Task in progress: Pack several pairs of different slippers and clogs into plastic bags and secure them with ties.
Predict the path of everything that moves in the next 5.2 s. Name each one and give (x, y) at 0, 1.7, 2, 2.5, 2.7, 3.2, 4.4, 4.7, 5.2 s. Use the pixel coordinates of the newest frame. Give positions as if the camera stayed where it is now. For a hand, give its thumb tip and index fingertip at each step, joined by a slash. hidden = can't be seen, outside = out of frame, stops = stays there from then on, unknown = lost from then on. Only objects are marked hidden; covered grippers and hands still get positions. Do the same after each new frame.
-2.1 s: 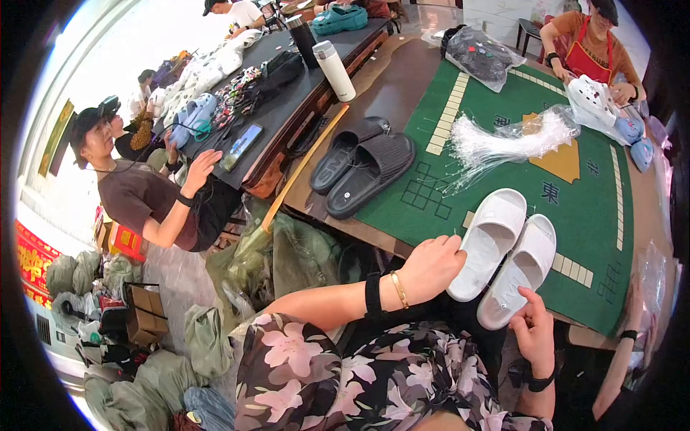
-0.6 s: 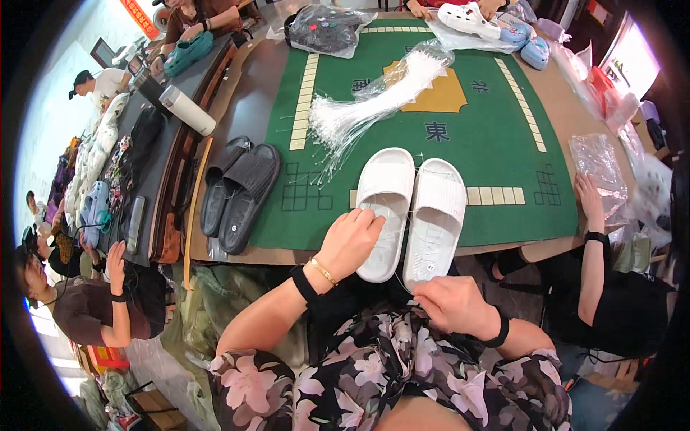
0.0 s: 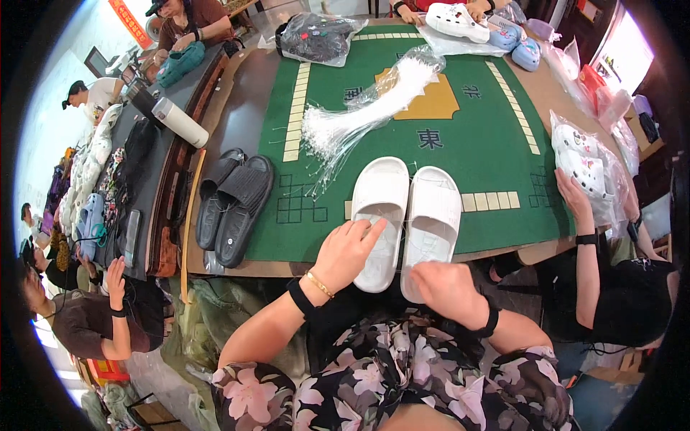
white slide slipper (left foot): (379, 221) (377, 242) stops
white slide slipper (right foot): (431, 228) (427, 233) (425, 246) stops
thin white plastic tie: (397, 241) (410, 222) (401, 214) (408, 198) (411, 191) (420, 172) (415, 173) stops
left hand: (366, 243)/(380, 223) (371, 161)/(367, 164) (358, 162)/(358, 162) (374, 164)/(374, 166) (372, 164)/(373, 166) (414, 178)/(411, 177) (412, 184)/(408, 184) stops
right hand: (414, 277)/(424, 277) (436, 235)/(434, 227) (464, 203)/(462, 197) (473, 171)/(471, 175) (466, 161)/(464, 164) (427, 171)/(425, 169) (424, 178)/(420, 177) (423, 180)/(424, 178) (421, 182)/(420, 183)

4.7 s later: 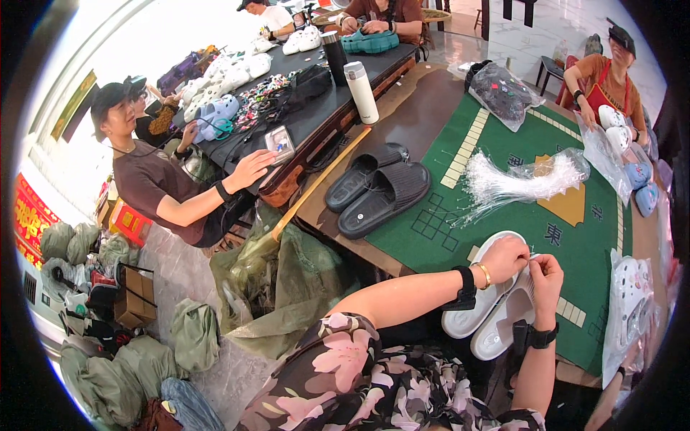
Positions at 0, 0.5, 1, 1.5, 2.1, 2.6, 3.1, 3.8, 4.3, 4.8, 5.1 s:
white slide slipper (left foot): (477, 301) (477, 301) (477, 301) (477, 301) (477, 301) (477, 301) (484, 277) (604, 240) (600, 234) stops
white slide slipper (right foot): (506, 317) (506, 317) (506, 317) (506, 317) (506, 317) (506, 317) (522, 294) (627, 263) (615, 263) stops
black slide slipper (left foot): (361, 175) (361, 175) (361, 175) (361, 175) (361, 175) (361, 175) (369, 163) (441, 194) (473, 238) (476, 250) (480, 258)
black slide slipper (right foot): (385, 199) (385, 199) (385, 199) (385, 199) (385, 199) (385, 199) (383, 194) (437, 247) (482, 294) (490, 291) (512, 290)
thin white plastic tie: (532, 254) (530, 254) (531, 253) (529, 244) (529, 244) (529, 244) (533, 238) hidden hidden hidden hidden
left hand: (524, 262)/(521, 260) (523, 261)/(520, 261) (525, 259)/(524, 257) (513, 240)/(520, 234) (511, 238)/(517, 229) (483, 214)/(487, 205) (377, 187)/(367, 166) (409, 221)/(417, 210) (481, 273)/(484, 254) (450, 274)/(452, 253) (452, 237)/(453, 227)
right hand: (532, 263)/(534, 262) (530, 263)/(529, 264) (532, 263)/(532, 261) (467, 274)/(470, 259) (465, 278)/(463, 264) (478, 303)/(479, 301) (489, 284)/(506, 293) (608, 264)/(614, 260) (549, 288)/(558, 274) (511, 300)/(536, 275) (531, 300)/(545, 276)

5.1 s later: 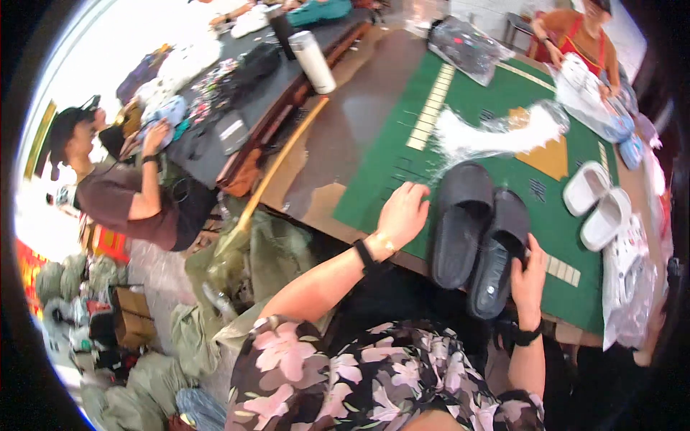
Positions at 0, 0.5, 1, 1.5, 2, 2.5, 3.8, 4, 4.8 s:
black slide slipper (left foot): (460, 224) (460, 224) (460, 224) (460, 224) (460, 224) (460, 224) (462, 223) (458, 227) (454, 260)
thin white plastic tie: hidden hidden hidden (309, 164) (458, 284) (434, 322) (473, 245) (471, 249) (456, 261)
left hand: (425, 203)/(425, 192) (408, 185)/(402, 181) (395, 186)/(388, 183) (315, 192)/(315, 192) (412, 280)/(413, 279) (427, 267)/(432, 263) (438, 223)/(456, 192) (435, 231)/(450, 200) (442, 188)/(436, 187)
right hand: (520, 262)/(531, 235) (519, 255)/(530, 233) (522, 262)/(531, 243) (535, 253)/(540, 236) (481, 290)/(483, 279) (455, 335)/(460, 333) (514, 244)/(530, 221) (504, 255)/(524, 227) (487, 285)/(493, 263)

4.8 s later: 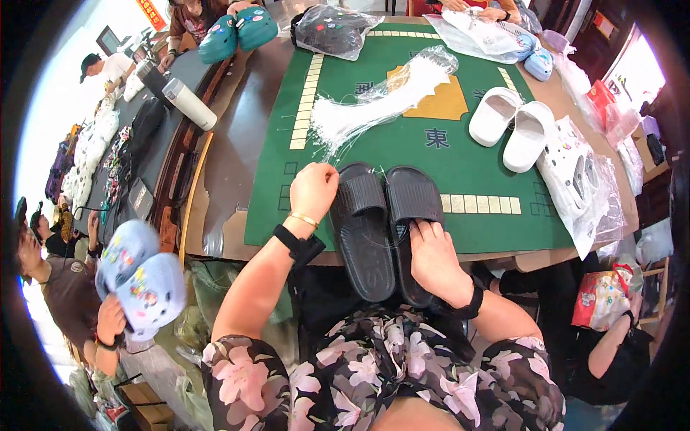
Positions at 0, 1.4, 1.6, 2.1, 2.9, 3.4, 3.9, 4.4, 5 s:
black slide slipper (right foot): (415, 226) (425, 232) (422, 229) (422, 222) (417, 217) (429, 213) (418, 224) stops
thin white plastic tie: (377, 239) (391, 231) (393, 233) (388, 235) (381, 230) (389, 204) (399, 173) (387, 171) (388, 174)
left hand: (336, 176)/(332, 176) (390, 169)/(390, 169) (390, 165)/(390, 166) (395, 172)/(395, 172) (389, 172)/(387, 174) (395, 167)/(392, 169) (389, 178)/(388, 173) (382, 177)/(380, 173) (381, 179)/(382, 176)
right hand: (419, 251)/(416, 226) (437, 199)/(431, 195) (434, 232)/(434, 234) (413, 233)/(410, 221) (398, 205)/(391, 194) (424, 223)/(418, 215) (411, 176)/(407, 157) (399, 172)/(399, 170) (397, 175)/(398, 172)

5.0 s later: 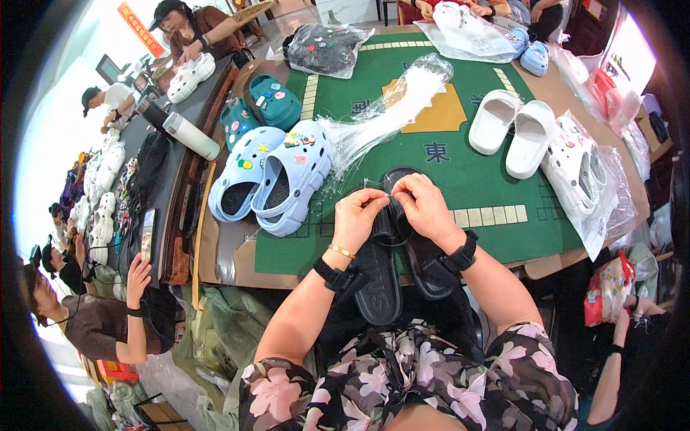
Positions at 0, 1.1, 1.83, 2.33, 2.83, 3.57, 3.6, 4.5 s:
black slide slipper (left foot): (376, 264) (376, 264) (376, 264) (376, 264) (378, 252) (439, 199) (452, 191) (491, 114)
black slide slipper (right foot): (423, 246) (423, 246) (423, 246) (423, 246) (427, 219) (472, 171) (489, 163) (548, 139)
light blue clog with charms (left foot): (243, 172) (243, 172) (243, 172) (243, 172) (245, 169) (219, 178) (219, 175) (354, 231)
light blue clog with charms (right foot): (292, 177) (292, 177) (292, 177) (292, 177) (303, 174) (281, 174) (282, 172) (432, 229)
thin white plastic tie: (389, 195) (396, 196) (401, 187) (387, 185) (374, 182) hidden hidden hidden
left hand: (384, 200)/(384, 197) (395, 200)/(391, 197) (400, 194)/(396, 192) (389, 195)/(384, 189) (281, 182)/(259, 187) (263, 178)/(257, 190) (259, 179)/(254, 192) (350, 246)/(332, 212)
right hand: (399, 196)/(399, 193) (400, 196)/(401, 195) (410, 191)/(411, 189) (419, 193)/(420, 166) (401, 260)/(424, 246) (463, 192)/(480, 187) (476, 181)/(492, 176) (493, 208)/(489, 193)

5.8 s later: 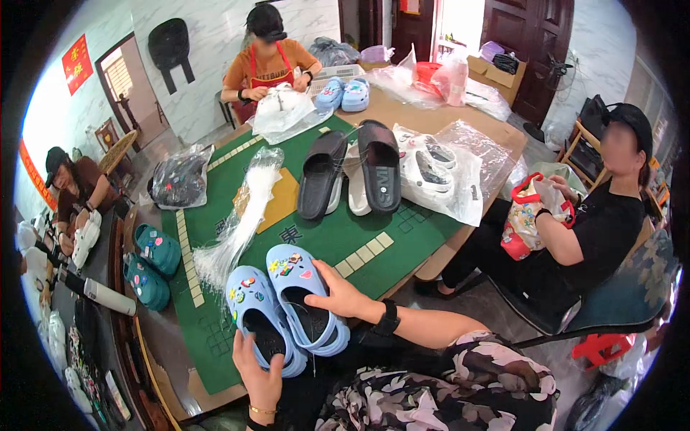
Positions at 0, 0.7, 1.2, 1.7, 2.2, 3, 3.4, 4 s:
thin white plastic tie: hidden hidden hidden hidden (296, 333) (350, 374) (341, 385) (352, 372)
left hand: (276, 355)/(242, 335) (277, 354)/(265, 351) (212, 260)/(201, 257) (130, 307)/(135, 302) (289, 348)/(282, 341) (328, 395)/(330, 381) (318, 401)/(320, 387) (329, 387)/(329, 375)
right hand: (306, 300)/(314, 261) (322, 329)/(321, 322) (346, 291)/(340, 289) (359, 264)/(353, 264) (309, 327)/(289, 319) (372, 369)/(366, 365) (364, 383)/(361, 379) (361, 357)/(361, 357)

